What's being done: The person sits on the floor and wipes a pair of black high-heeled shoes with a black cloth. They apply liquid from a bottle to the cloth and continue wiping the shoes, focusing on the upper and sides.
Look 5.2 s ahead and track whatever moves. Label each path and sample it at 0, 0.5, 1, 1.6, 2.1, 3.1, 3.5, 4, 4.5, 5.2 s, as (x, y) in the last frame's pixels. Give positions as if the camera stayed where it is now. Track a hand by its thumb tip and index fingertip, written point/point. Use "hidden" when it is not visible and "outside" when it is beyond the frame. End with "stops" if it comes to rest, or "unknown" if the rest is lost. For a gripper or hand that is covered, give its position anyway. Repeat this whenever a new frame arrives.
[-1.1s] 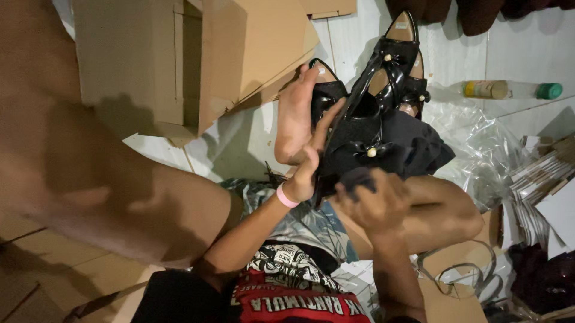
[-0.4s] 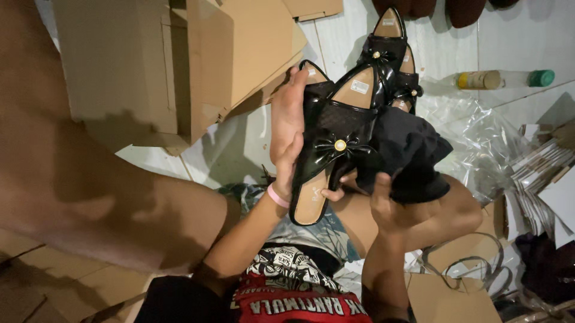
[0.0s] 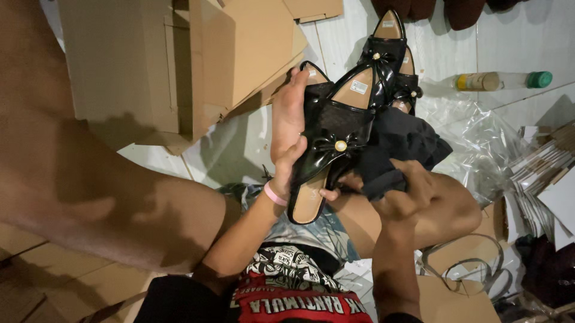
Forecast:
black cloth: (402, 153) (402, 154) (389, 155) (402, 145) (420, 160) (414, 157) (404, 158) (408, 158) (411, 134) (426, 121)
black pointed shoe with pearl bow: (336, 144) (334, 141) (336, 136) (320, 125) (312, 119) (339, 162) (334, 158) stops
black pointed shoe with pearl bow: hidden hidden hidden hidden hidden hidden hidden outside outside (280, 52)
black pointed shoe with pearl bow: hidden hidden hidden hidden hidden hidden hidden hidden (266, 7) (291, 176)
small bottle with green cap and yellow label: (502, 81) (502, 81) (502, 81) (502, 81) (502, 81) (502, 81) (502, 81) (502, 81) (502, 81) (526, 92)
left hand: (301, 138)/(339, 146) (311, 147)/(337, 147) (318, 149)/(327, 118) (312, 129)/(315, 99) (321, 121)/(283, 85) (343, 145)/(359, 155) outside outside outside (272, 71)/(260, 41)
right hand: (387, 181)/(395, 187) (364, 183)/(380, 184) (319, 203)/(345, 201) (361, 170)/(382, 177) (542, 196)/(511, 192) (523, 184)/(498, 185) (512, 162)/(503, 161) (483, 146)/(503, 152) (484, 91)/(520, 98) (561, 116)/(537, 122)

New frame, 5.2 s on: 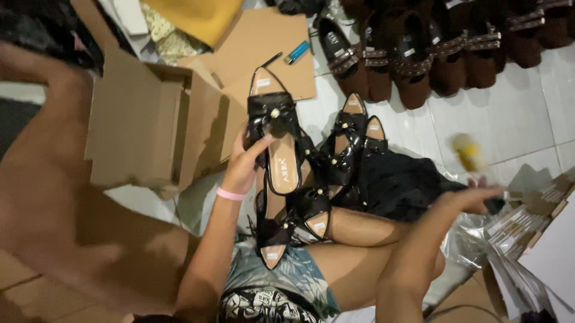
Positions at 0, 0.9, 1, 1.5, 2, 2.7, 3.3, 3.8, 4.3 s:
black cloth: (406, 186) (408, 185) (409, 186) (379, 200) (382, 210) (375, 213) (369, 210) (374, 208) (381, 211)
black pointed shoe with pearl bow: (274, 127) (302, 148) (308, 146) (330, 158) (346, 165) (335, 162) (339, 165) (344, 169) (340, 170)
black pointed shoe with pearl bow: (273, 220) (211, 208) stops
small bottle with green cap and yellow label: (471, 161) (436, 152) (434, 147) stops
left hand: (267, 141)/(260, 120) (303, 169)/(300, 135) (304, 168)/(301, 132) (330, 172)/(336, 167) (340, 180)/(344, 160) (328, 181)/(322, 146) (331, 177)/(333, 158) (336, 186)/(336, 160) (337, 195)/(322, 146)
right hand: (518, 183)/(502, 188) (484, 151)/(505, 161) (500, 160)/(510, 166) (375, 211)/(386, 202) (362, 218)/(374, 209) (354, 229)/(367, 220) (338, 217)/(354, 213) (336, 176)/(350, 173) (353, 223)/(366, 221)

